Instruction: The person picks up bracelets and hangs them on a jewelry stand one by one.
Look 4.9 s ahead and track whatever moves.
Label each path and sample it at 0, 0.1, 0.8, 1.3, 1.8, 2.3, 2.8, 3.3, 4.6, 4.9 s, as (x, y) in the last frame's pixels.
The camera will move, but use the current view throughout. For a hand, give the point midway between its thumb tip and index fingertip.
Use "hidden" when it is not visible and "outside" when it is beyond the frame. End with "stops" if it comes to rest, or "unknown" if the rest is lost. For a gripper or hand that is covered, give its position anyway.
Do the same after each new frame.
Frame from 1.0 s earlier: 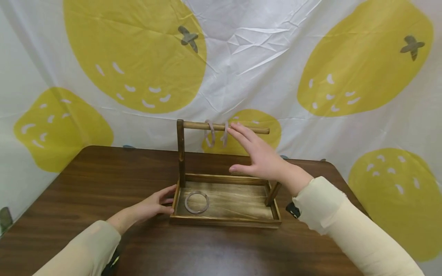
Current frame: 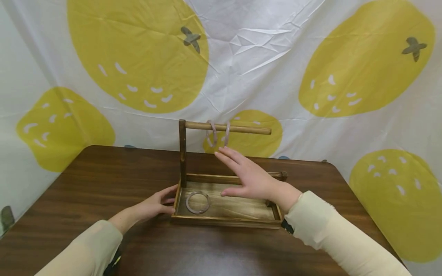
right hand: (220, 171) (216, 173) (206, 180) unknown

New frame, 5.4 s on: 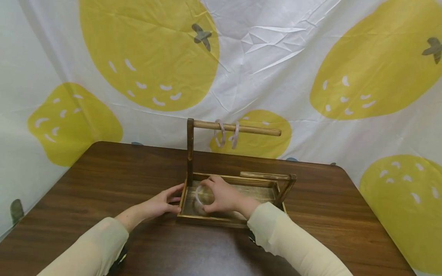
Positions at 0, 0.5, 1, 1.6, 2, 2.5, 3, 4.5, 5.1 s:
pale pink bangle bracelet: (205, 195) (204, 193) (203, 192) (206, 187) (210, 180) (217, 174) (227, 167) (272, 150) (285, 147)
right hand: (205, 193) (203, 190) (202, 189) (204, 184) (209, 177) (216, 171) (226, 164) (270, 146) (282, 141)

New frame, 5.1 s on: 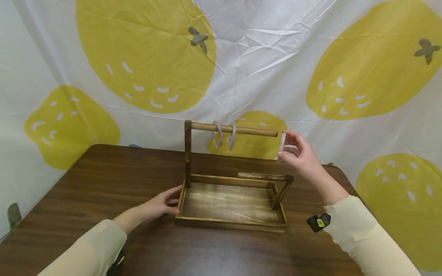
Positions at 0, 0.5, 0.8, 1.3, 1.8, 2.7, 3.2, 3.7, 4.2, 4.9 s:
pale pink bangle bracelet: (282, 147) (281, 142) (278, 138) (275, 135) (270, 132) (261, 131) (256, 131) (250, 132) (248, 134) (245, 137)
right hand: (279, 142) (279, 136) (276, 134) (273, 130) (268, 128) (259, 128) (255, 128) (249, 131) (247, 133) (243, 134)

